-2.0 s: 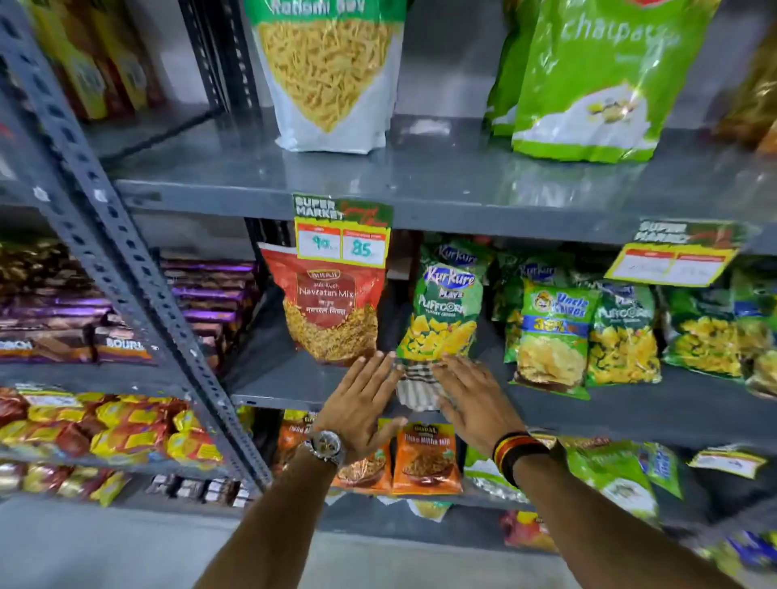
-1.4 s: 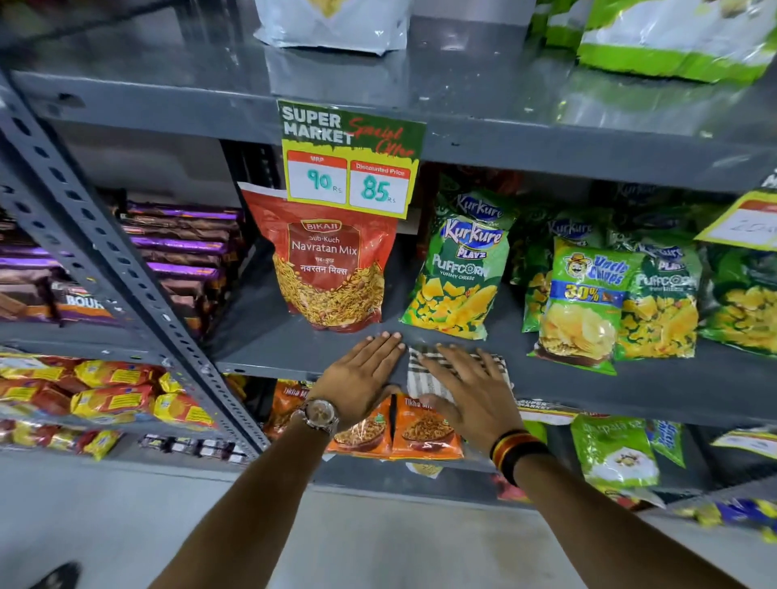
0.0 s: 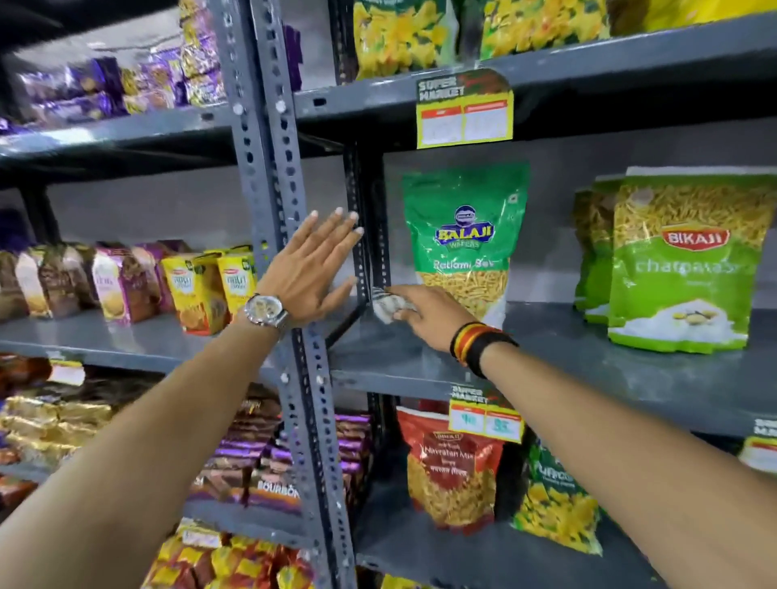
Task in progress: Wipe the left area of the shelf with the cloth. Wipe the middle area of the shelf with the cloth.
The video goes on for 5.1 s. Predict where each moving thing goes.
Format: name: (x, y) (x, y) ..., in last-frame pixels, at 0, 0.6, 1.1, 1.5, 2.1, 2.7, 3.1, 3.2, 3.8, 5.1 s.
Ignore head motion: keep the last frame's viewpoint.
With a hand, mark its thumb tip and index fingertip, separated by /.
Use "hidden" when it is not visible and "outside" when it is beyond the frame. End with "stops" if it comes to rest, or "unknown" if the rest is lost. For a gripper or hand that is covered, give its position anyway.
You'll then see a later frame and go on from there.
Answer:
striped white and grey cloth: (391, 306) (372, 302) (362, 345) (360, 354) (395, 361) (487, 382) (430, 356) (449, 358) (538, 382) (530, 334)
left hand: (353, 275)/(354, 227) (344, 273)/(358, 227) (345, 269)/(357, 223) (350, 284)/(350, 237) (349, 292)/(352, 253) (350, 294)/(349, 256) (350, 297)/(348, 260) (350, 297)/(348, 261) (359, 306)/(358, 279) (475, 396)/(479, 356)
right hand: (405, 314)/(391, 292) (369, 302)/(376, 307) (370, 346)/(355, 337) (367, 358)/(351, 351) (399, 365)/(382, 357) (486, 390)/(465, 373) (441, 363)/(424, 347) (456, 366)/(440, 350) (537, 390)/(510, 374) (534, 339)/(512, 326)

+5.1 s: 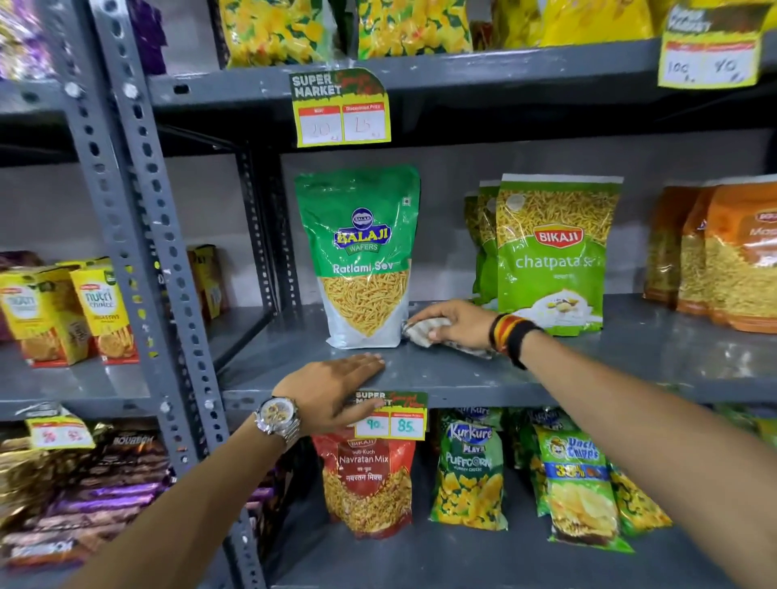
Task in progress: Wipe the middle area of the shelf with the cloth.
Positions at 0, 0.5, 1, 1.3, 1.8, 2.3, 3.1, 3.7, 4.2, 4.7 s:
striped white and grey cloth: (430, 332) (468, 335) (489, 359) (446, 298) (425, 314) (450, 318) (515, 361) (531, 340) (572, 347) (602, 369)
left hand: (378, 400)/(382, 358) (374, 400)/(377, 361) (389, 396)/(392, 356) (398, 393)/(405, 350) (397, 394)/(405, 350) (399, 396)/(394, 360) (407, 395)/(405, 355) (506, 387)/(479, 352) stops
right hand: (433, 336)/(413, 325) (465, 340)/(447, 329) (491, 358)/(472, 347) (440, 298)/(440, 293) (428, 314)/(420, 310) (447, 325)/(440, 310) (517, 371)/(495, 352) (533, 349)/(514, 332) (577, 357)/(557, 341) (602, 375)/(576, 360)

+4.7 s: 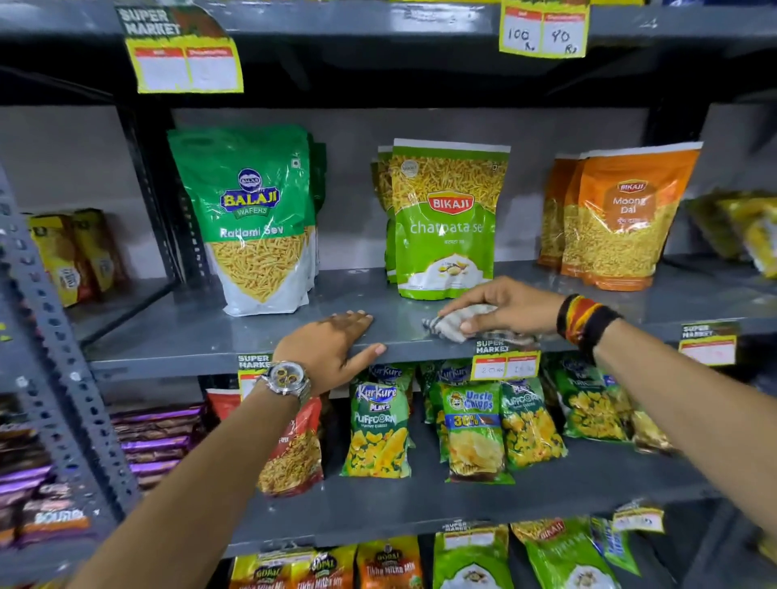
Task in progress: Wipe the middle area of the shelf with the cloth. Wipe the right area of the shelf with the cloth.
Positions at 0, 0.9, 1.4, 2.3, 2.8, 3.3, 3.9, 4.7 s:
striped white and grey cloth: (465, 323) (488, 304) (492, 322) (555, 289) (492, 295) (480, 294) (558, 314) (543, 249)
left hand: (379, 346)/(370, 314) (381, 344)/(371, 312) (381, 345)/(372, 315) (489, 350)/(485, 307) (490, 351)/(471, 308) (480, 349)/(452, 309) (483, 351)/(455, 310) (529, 339)/(506, 301)
right hand: (463, 328)/(445, 316) (487, 311)/(474, 299) (493, 327)/(475, 317) (553, 294)/(534, 283) (495, 297)/(477, 290) (484, 299)/(468, 289) (563, 322)/(544, 312) (545, 253)/(533, 245)

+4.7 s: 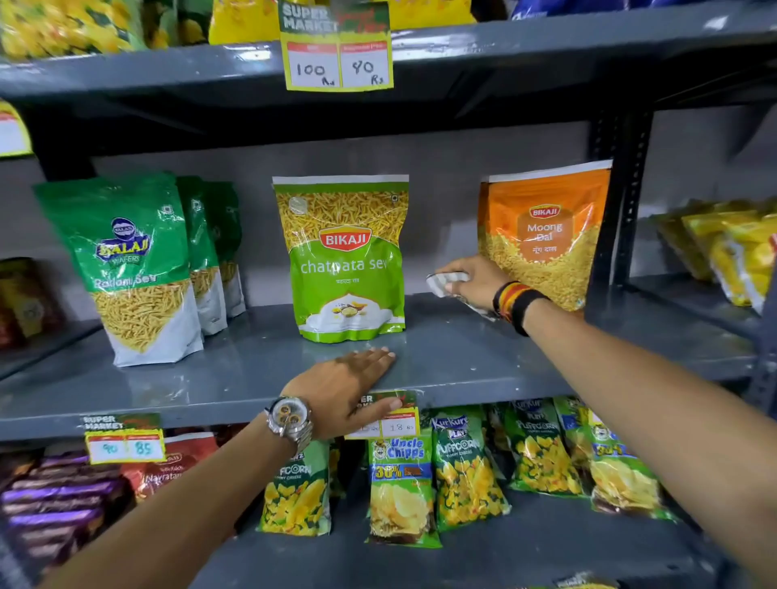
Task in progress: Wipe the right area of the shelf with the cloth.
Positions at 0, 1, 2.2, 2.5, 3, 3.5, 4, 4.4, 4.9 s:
striped white and grey cloth: (449, 285) (443, 324) (466, 322) (456, 356) (510, 376) (498, 298) (514, 355) (559, 358) (593, 310)
left hand: (397, 397)/(393, 348) (395, 401)/(391, 351) (380, 393)/(379, 349) (380, 399)/(380, 353) (379, 403)/(376, 356) (453, 394)/(435, 348) (455, 393)/(436, 351) (454, 393)/(435, 353) (519, 384)/(505, 340)
right hand: (450, 289)/(440, 280) (442, 326)/(426, 321) (459, 327)/(441, 315) (460, 362)/(443, 351) (504, 383)/(484, 366) (497, 303)/(484, 289) (512, 361)/(493, 350) (563, 366)/(542, 347) (596, 313)/(579, 304)

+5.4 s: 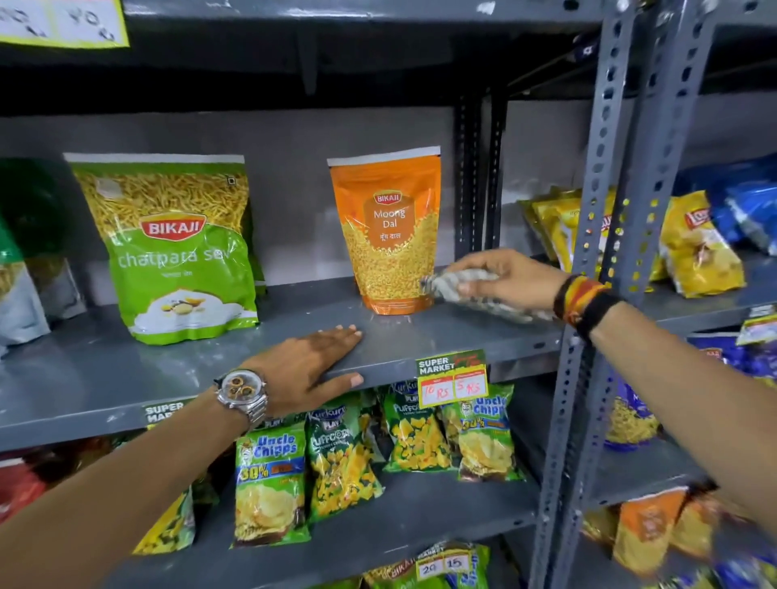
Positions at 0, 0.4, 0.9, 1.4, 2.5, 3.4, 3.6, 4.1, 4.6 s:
striped white and grey cloth: (467, 289) (468, 256) (453, 277) (487, 283) (447, 278) (427, 327) (437, 316) (407, 486) (395, 525)
left hand: (358, 373)/(359, 326) (362, 375)/(366, 324) (364, 373)/(368, 321) (361, 375)/(366, 325) (363, 374)/(368, 323) (306, 385)/(310, 335) (305, 384)/(311, 335) (290, 456)/(308, 396) (334, 569)/(334, 516)
right hand: (460, 291)/(445, 279) (470, 256)/(469, 251) (456, 279)/(445, 278) (485, 288)/(477, 283) (455, 279)/(445, 278) (433, 327)/(420, 323) (437, 319)/(423, 312) (400, 503)/(393, 475) (404, 523)/(388, 531)

